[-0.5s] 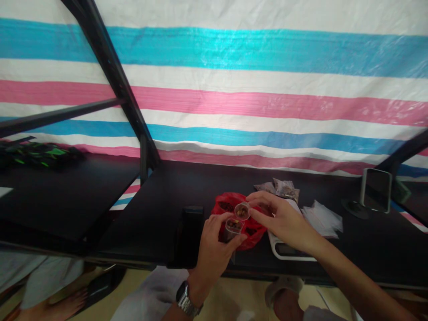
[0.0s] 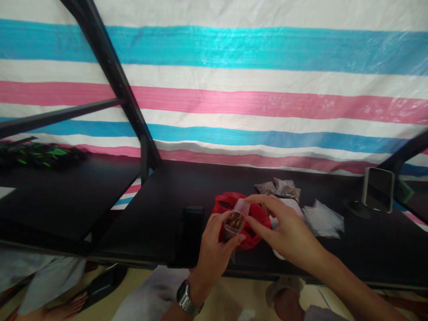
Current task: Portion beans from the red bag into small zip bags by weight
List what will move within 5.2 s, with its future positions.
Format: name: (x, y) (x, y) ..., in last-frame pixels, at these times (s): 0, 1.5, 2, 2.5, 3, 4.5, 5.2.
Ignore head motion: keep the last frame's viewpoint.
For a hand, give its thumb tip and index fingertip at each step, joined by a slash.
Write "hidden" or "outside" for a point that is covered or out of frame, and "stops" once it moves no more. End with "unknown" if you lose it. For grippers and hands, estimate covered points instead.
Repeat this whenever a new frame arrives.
small zip bag of beans: (233, 227) (242, 218) (249, 221) (248, 214) (236, 214) (248, 227) (254, 208)
left hand: (243, 231)/(235, 215) (251, 229)/(232, 190) (241, 220)/(232, 194) (228, 232)/(237, 221) (234, 225)/(233, 234) (238, 241)/(250, 231) (198, 223)/(200, 215)
right hand: (249, 215)/(242, 204) (250, 215)/(242, 205) (247, 208)/(244, 200) (244, 202)/(242, 192) (235, 210)/(230, 197) (251, 218)/(244, 215) (261, 206)/(262, 208)

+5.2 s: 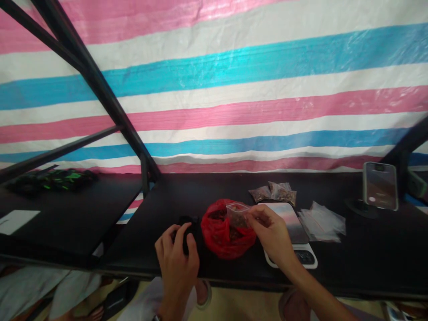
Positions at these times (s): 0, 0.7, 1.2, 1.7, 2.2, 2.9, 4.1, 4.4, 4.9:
small zip bag of beans: (239, 216) (238, 222) (235, 224) (236, 227) (238, 228) (236, 228) (239, 229) (238, 229) (236, 225)
black smartphone: (189, 239) (187, 237) (183, 237) (181, 245) stops
left hand: (188, 234)/(192, 225) (190, 237)/(180, 220) (182, 238)/(173, 222) (169, 259)/(176, 255) (158, 256)/(170, 256) (161, 248)/(173, 235) (166, 248)/(175, 245) (168, 253)/(181, 251) (158, 253)/(175, 252)
right hand: (244, 214)/(248, 216) (243, 221)/(248, 221) (241, 220)/(245, 220) (241, 224)/(245, 222) (243, 223)/(248, 222) (241, 224)/(246, 222) (243, 225)/(248, 224) (244, 225)/(248, 224) (242, 221)/(247, 219)

